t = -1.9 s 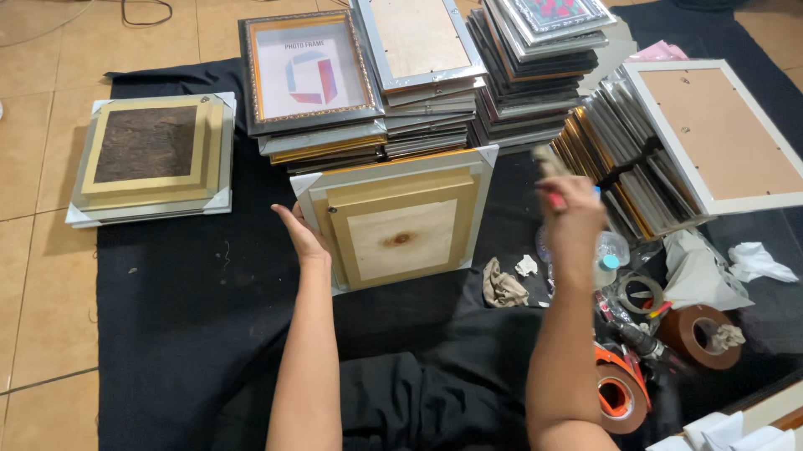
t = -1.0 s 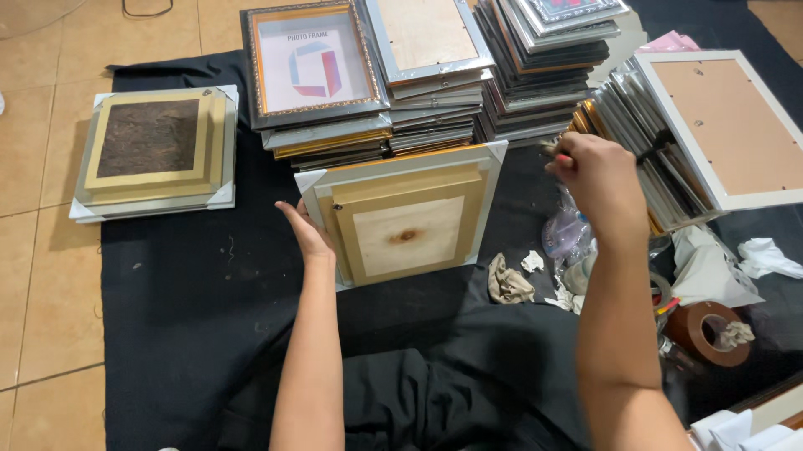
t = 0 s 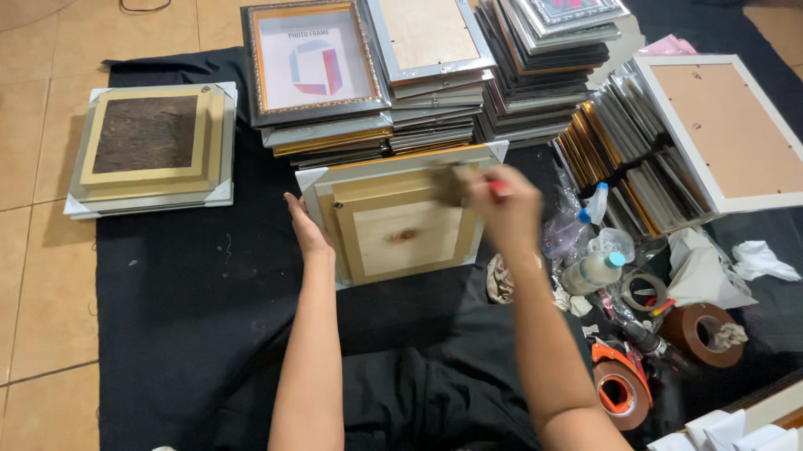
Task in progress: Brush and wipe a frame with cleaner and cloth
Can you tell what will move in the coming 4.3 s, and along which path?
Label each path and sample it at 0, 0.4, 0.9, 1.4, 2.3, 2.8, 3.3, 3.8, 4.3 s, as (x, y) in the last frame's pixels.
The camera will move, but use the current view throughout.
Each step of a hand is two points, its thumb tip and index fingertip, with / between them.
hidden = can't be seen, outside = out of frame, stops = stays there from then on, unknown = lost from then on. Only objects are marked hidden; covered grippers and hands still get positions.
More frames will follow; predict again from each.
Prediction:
paintbrush with red-tipped handle: (468, 185) (359, 212) (450, 192) (341, 203) (437, 188) (373, 212) (437, 215) (507, 211) (484, 207)
right hand: (473, 183)/(472, 180) (358, 221)/(359, 216) (453, 196)/(455, 194) (348, 218)/(343, 207) (441, 196)/(433, 189) (375, 216)/(376, 210) (447, 224)/(440, 224) (507, 224)/(507, 220) (485, 221)/(483, 214)

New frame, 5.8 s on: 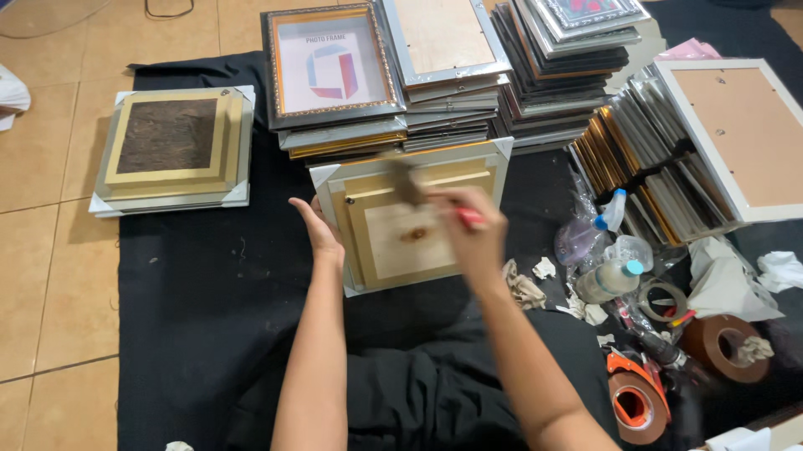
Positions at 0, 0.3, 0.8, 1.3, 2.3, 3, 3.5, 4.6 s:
gray picture frame pack with tan wooden back: (413, 220) (414, 220) (417, 220) (415, 219) (428, 200) (420, 215) stops
paintbrush with red-tipped handle: (434, 199) (362, 183) (527, 185) (577, 217) (496, 120) (456, 136) (427, 132) (546, 176)
left hand: (288, 197)/(332, 189) (286, 201)/(332, 192) (290, 200)/(333, 189) (293, 196)/(333, 188) (333, 258)/(336, 252) (331, 262)/(329, 260) (315, 178)/(338, 179) (315, 177)/(324, 169)
right hand: (437, 200)/(432, 197) (363, 188)/(363, 185) (542, 180)/(542, 180) (570, 206)/(569, 209) (452, 153)/(451, 132) (410, 167)/(419, 159) (398, 159)/(411, 146) (550, 171)/(550, 174)

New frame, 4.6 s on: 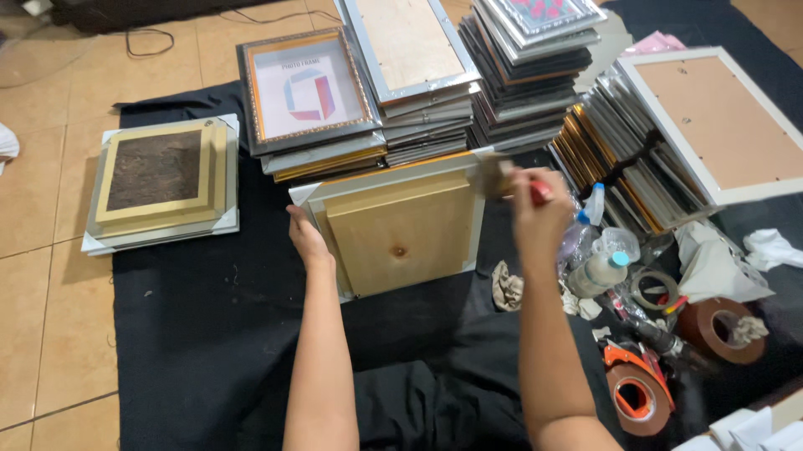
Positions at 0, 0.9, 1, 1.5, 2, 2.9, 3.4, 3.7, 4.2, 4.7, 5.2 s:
paintbrush with red-tipped handle: (513, 183) (366, 195) (322, 216) (503, 192) (529, 186) (420, 239) (378, 255) (474, 234) (494, 251) (471, 264) (472, 275)
left hand: (291, 202)/(301, 193) (260, 224)/(295, 200) (262, 223)/(296, 203) (267, 214)/(310, 202) (270, 213)/(307, 196) (270, 210)/(310, 197) (268, 207)/(310, 196) (269, 211)/(308, 198) (275, 207)/(306, 194) stops
right hand: (516, 177)/(517, 180) (359, 206)/(358, 206) (320, 226)/(324, 225) (511, 185)/(511, 191) (522, 188)/(522, 195) (427, 255)/(418, 258) (379, 277)/(379, 276) (469, 254)/(463, 258) (486, 268)/(482, 267) (458, 283)/(458, 285) (461, 289)/(460, 291)

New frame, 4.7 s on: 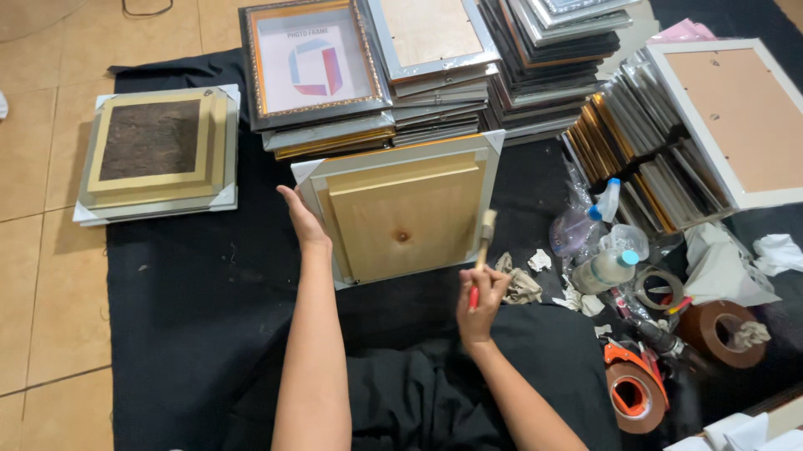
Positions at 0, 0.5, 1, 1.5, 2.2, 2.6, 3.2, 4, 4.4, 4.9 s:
gray picture frame pack with tan wooden back: (403, 212) (401, 212) (402, 214) (403, 215) (404, 202) (435, 201) (413, 218) (408, 217) stops
paintbrush with red-tipped handle: (482, 256) (481, 266) (492, 227) (570, 200) (520, 181) (498, 108) (431, 126) (376, 170) (405, 160) (530, 168)
left hand: (281, 184)/(314, 173) (281, 182)/(316, 176) (285, 184)/(313, 172) (287, 183)/(312, 170) (286, 193)/(295, 187) (332, 256)/(330, 255) (333, 274)/(335, 275) (305, 189)/(310, 184) (296, 201)/(314, 198) (294, 191)/(320, 186)
right hand: (467, 274)/(467, 276) (469, 280)/(468, 282) (493, 238)/(487, 242) (583, 188)/(580, 198) (509, 179)/(507, 176) (454, 149)/(457, 139) (397, 177)/(405, 170) (375, 177)/(376, 172) (407, 170)/(399, 165) (523, 165)/(524, 167)

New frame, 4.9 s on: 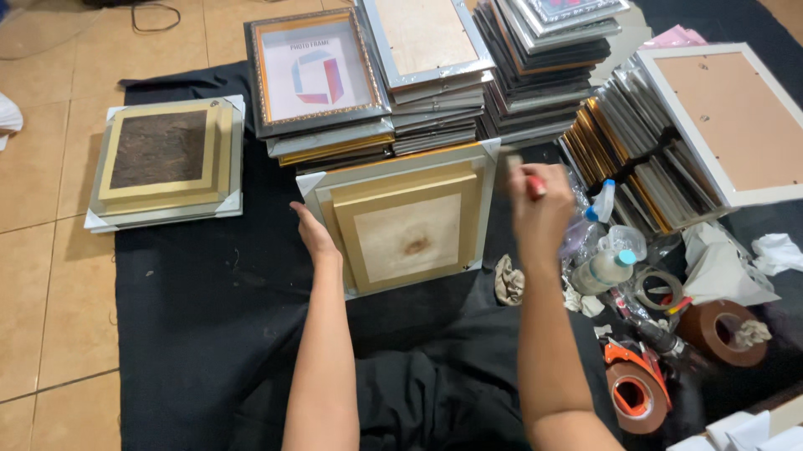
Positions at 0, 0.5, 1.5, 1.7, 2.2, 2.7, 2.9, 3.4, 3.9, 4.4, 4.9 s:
paintbrush with red-tipped handle: (523, 175) (500, 178) (348, 199) (506, 169) (362, 189) (412, 178) (414, 199) (523, 174) (539, 178) (422, 196) (537, 191)
right hand: (517, 172)/(517, 174) (501, 179)/(505, 180) (353, 205)/(351, 201) (505, 175)/(504, 169) (369, 204)/(367, 188) (419, 183)/(417, 179) (417, 199)/(415, 194) (531, 177)/(528, 175) (542, 184)/(537, 184) (428, 199)/(426, 194) (550, 180)/(552, 182)

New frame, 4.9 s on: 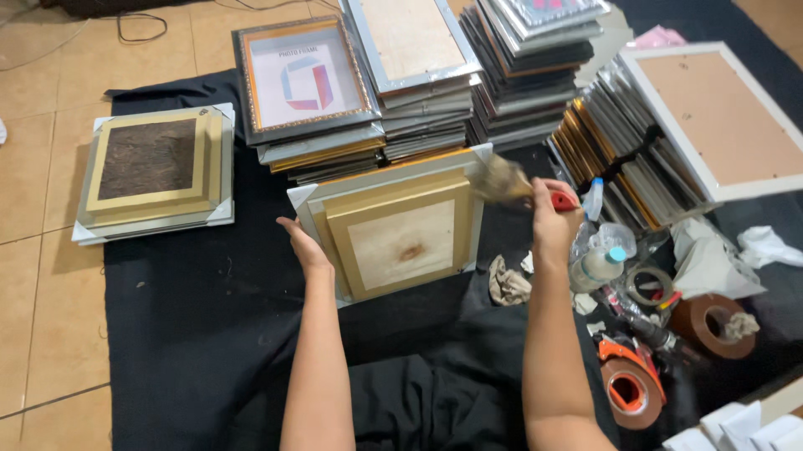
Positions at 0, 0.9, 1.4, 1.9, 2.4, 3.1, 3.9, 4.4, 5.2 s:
gray picture frame pack with tan wooden back: (397, 229) (394, 227) (393, 229) (414, 206) (400, 233) (393, 227) stops
paintbrush with red-tipped handle: (523, 189) (525, 225) (495, 213) (482, 129) (424, 148) (396, 145) (404, 197) (532, 169) (371, 195)
left hand: (281, 216)/(311, 201) (282, 211)/(311, 200) (282, 210)/(304, 204) (315, 270)/(318, 263) (331, 290)/(342, 290) (277, 186)/(302, 181) (276, 192)/(291, 187) (267, 197)/(293, 185) (255, 209)/(297, 183)
right hand: (535, 179)/(537, 181) (512, 218)/(510, 207) (479, 213)/(477, 205) (448, 161)/(442, 140) (389, 184)/(392, 178) (394, 152)/(396, 158) (409, 197)/(406, 198) (521, 174)/(520, 179) (370, 192)/(370, 200)

